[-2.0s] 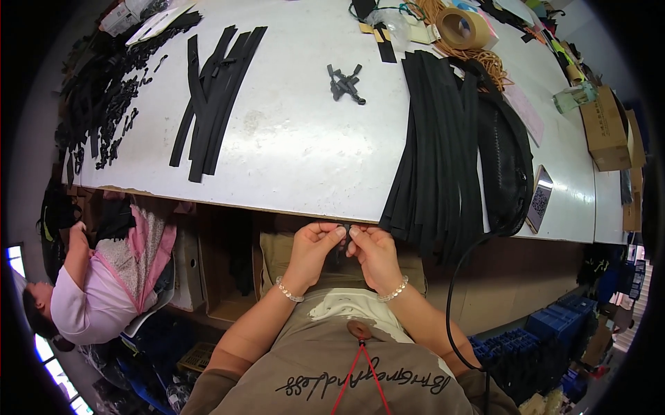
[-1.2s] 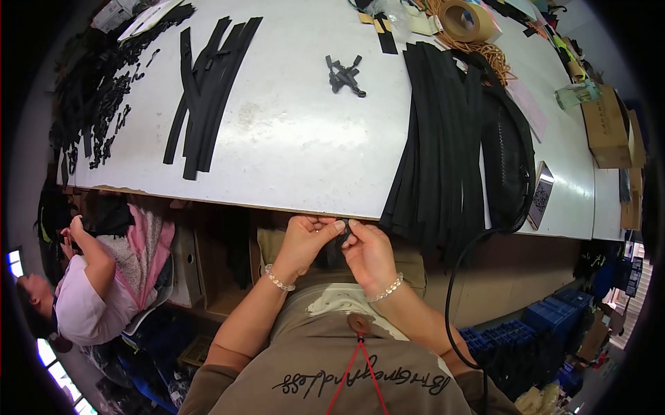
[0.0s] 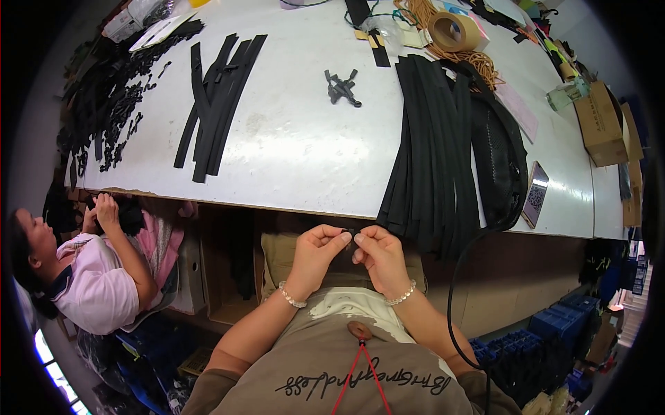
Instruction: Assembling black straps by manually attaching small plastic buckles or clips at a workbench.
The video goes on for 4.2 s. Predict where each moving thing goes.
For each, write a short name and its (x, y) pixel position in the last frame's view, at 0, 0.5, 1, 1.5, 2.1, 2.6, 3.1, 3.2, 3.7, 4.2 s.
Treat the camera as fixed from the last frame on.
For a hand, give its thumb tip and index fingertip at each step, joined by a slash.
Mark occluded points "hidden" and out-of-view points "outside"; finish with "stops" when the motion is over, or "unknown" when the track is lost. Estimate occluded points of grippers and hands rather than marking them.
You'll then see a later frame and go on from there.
black zipper strap: (350, 247) (351, 242) (346, 248) (350, 261) (340, 269) (344, 265) (354, 275) (355, 277) (350, 275) (357, 257)
small black zipper slider: (352, 232) (353, 227) (350, 231) (352, 251) (349, 263) (356, 261) (356, 269) (356, 269) (353, 266) (355, 261)
left hand: (347, 238)/(347, 237) (347, 230)/(348, 229) (345, 241)/(342, 235) (345, 265)/(341, 263) (349, 273)/(344, 268) (354, 269)/(348, 263) (354, 283)/(352, 279) (354, 283)/(352, 279) (347, 276)/(348, 271) (349, 271)/(350, 265)
right hand: (359, 239)/(358, 238) (361, 228)/(361, 229) (360, 234)/(360, 230) (359, 264)/(363, 258) (356, 274)/(356, 260) (366, 265)/(362, 255) (362, 282)/(361, 268) (361, 284)/(362, 270) (358, 283)/(360, 269) (359, 277)/(362, 266)

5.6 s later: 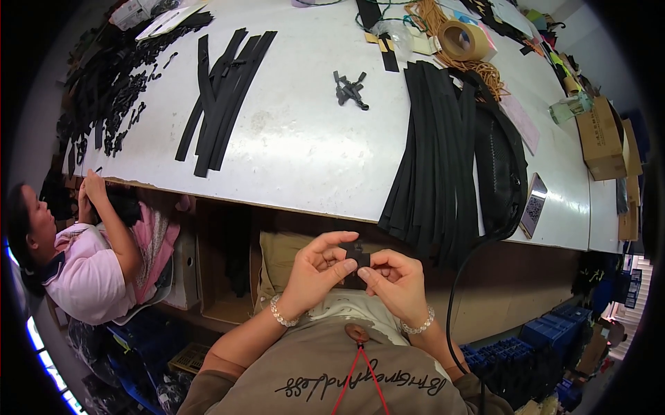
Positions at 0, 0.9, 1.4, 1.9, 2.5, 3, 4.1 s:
black zipper strap: (356, 272) (359, 275) (355, 255) (353, 256) (351, 256) (339, 253) (346, 254)
small black zipper slider: (357, 250) (364, 263) (360, 275) (362, 277) (358, 280) (356, 275) (353, 280)
left hand: (353, 264)/(356, 253) (357, 270)/(360, 258) (352, 279)/(350, 274) (352, 284)/(353, 278) (351, 283)/(352, 279) (351, 281)/(348, 278) (348, 280)/(346, 277)
right hand: (362, 274)/(364, 265) (367, 271)/(369, 270) (370, 277)/(371, 273) (365, 285)/(372, 271) (364, 287)/(368, 278) (362, 286)/(365, 277) (358, 287)/(362, 279)

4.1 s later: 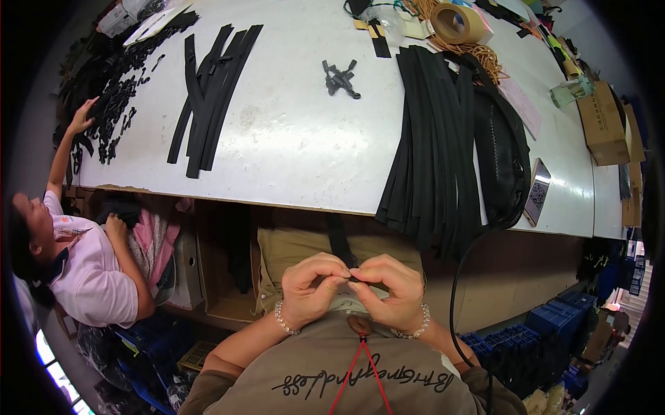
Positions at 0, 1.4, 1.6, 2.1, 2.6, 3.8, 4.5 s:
black zipper strap: (342, 250) (353, 268) (354, 270) (354, 273) (351, 276) (349, 251) (350, 264)
small black zipper slider: (350, 276) (356, 263) (358, 265) (360, 268) (356, 273) (358, 274) (360, 265)
left hand: (345, 276)/(343, 274) (351, 270)/(353, 263) (352, 272)/(351, 268) (353, 275)/(351, 270) (349, 279)/(347, 274) (351, 276)/(350, 272) (356, 274)/(357, 256)
right hand: (356, 284)/(359, 275) (366, 273)/(369, 261) (365, 276)/(368, 264) (364, 278)/(366, 266) (364, 278)/(363, 268) (365, 280)/(369, 268) (366, 272)/(373, 263)

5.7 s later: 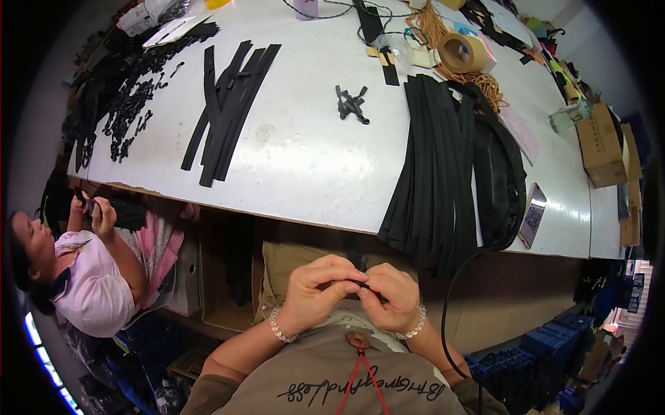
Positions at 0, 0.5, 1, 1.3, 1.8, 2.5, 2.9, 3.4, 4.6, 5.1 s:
small black zipper slider: (365, 280) (365, 282) (362, 286) (365, 284) (369, 288) (363, 292) (365, 293) (353, 264) (355, 243) (355, 243)
left hand: (358, 287)/(364, 277) (359, 289)/(364, 278) (360, 297)/(352, 286) (358, 290)/(360, 278) (363, 296)/(365, 286) (355, 296)/(352, 292) (358, 296)/(353, 292) (345, 271)/(347, 264) (347, 241)/(350, 242) (347, 247)/(349, 246)
right hand: (362, 290)/(365, 286) (364, 288)/(368, 287) (363, 291)/(366, 283) (363, 287)/(366, 283) (365, 292)/(370, 292) (365, 296)/(368, 292) (365, 295)/(370, 292) (359, 273)/(361, 270) (363, 244)/(367, 247) (365, 248)/(366, 250)

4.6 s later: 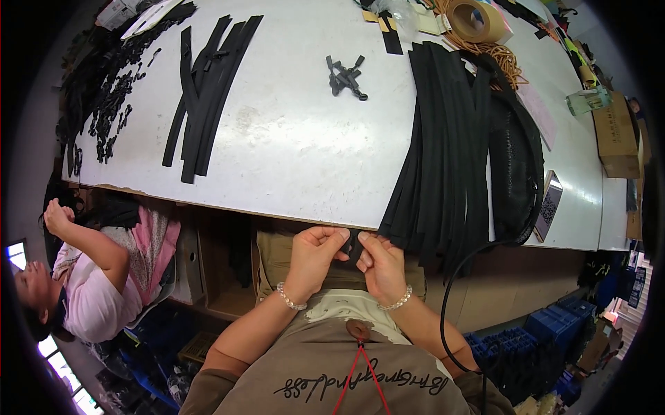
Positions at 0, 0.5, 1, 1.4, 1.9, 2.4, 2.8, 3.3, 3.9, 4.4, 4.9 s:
black zipper strap: (352, 251) (353, 254) (355, 270) (353, 271) (352, 279) (365, 275) (368, 276) (349, 261) (360, 272) (358, 276) (352, 262)
small black zipper slider: (354, 234) (354, 235) (356, 260) (355, 263) (356, 279) (356, 297) (363, 296) (359, 286) (362, 271) (361, 282) (358, 281)
left hand: (345, 233)/(348, 233) (345, 240)/(347, 238) (348, 271)/(347, 267) (349, 273)/(352, 261) (351, 284)/(353, 271) (354, 302)/(357, 292) (359, 299)/(362, 288) (354, 291)/(357, 284) (358, 276)/(362, 262) (359, 286)/(364, 277) (357, 287)/(361, 276)
right hand: (363, 236)/(367, 239) (364, 241)/(366, 243) (362, 272)/(365, 267) (360, 275)/(363, 267) (355, 289)/(361, 284) (354, 305)/(360, 305) (359, 297)/(363, 299) (360, 288)/(364, 284) (368, 278)/(370, 275) (368, 286)/(369, 287) (364, 285)/(366, 285)

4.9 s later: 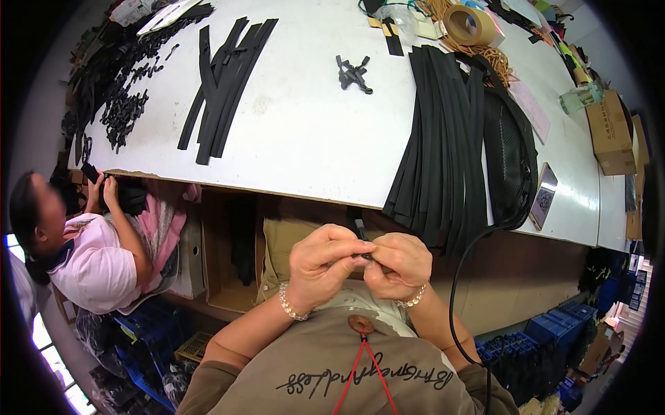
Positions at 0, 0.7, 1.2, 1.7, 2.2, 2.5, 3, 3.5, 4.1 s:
small black zipper slider: (366, 251) (357, 218) (359, 216) (362, 218) (360, 238) (360, 242) (361, 239) (362, 248) (363, 258)
left hand: (364, 259)/(369, 245) (350, 219)/(351, 222) (352, 215)/(355, 217) (353, 216)/(357, 217) (351, 248)/(350, 242) (353, 253)/(352, 248) (355, 251)/(357, 236) (358, 263)/(362, 250) (358, 268)/(358, 259)
right hand: (371, 257)/(374, 254) (366, 225)/(365, 224) (370, 220)/(369, 219) (371, 220)/(371, 219) (368, 246)/(370, 241) (369, 252)/(371, 247) (363, 253)/(367, 247) (368, 260)/(371, 253) (369, 266)/(371, 262)

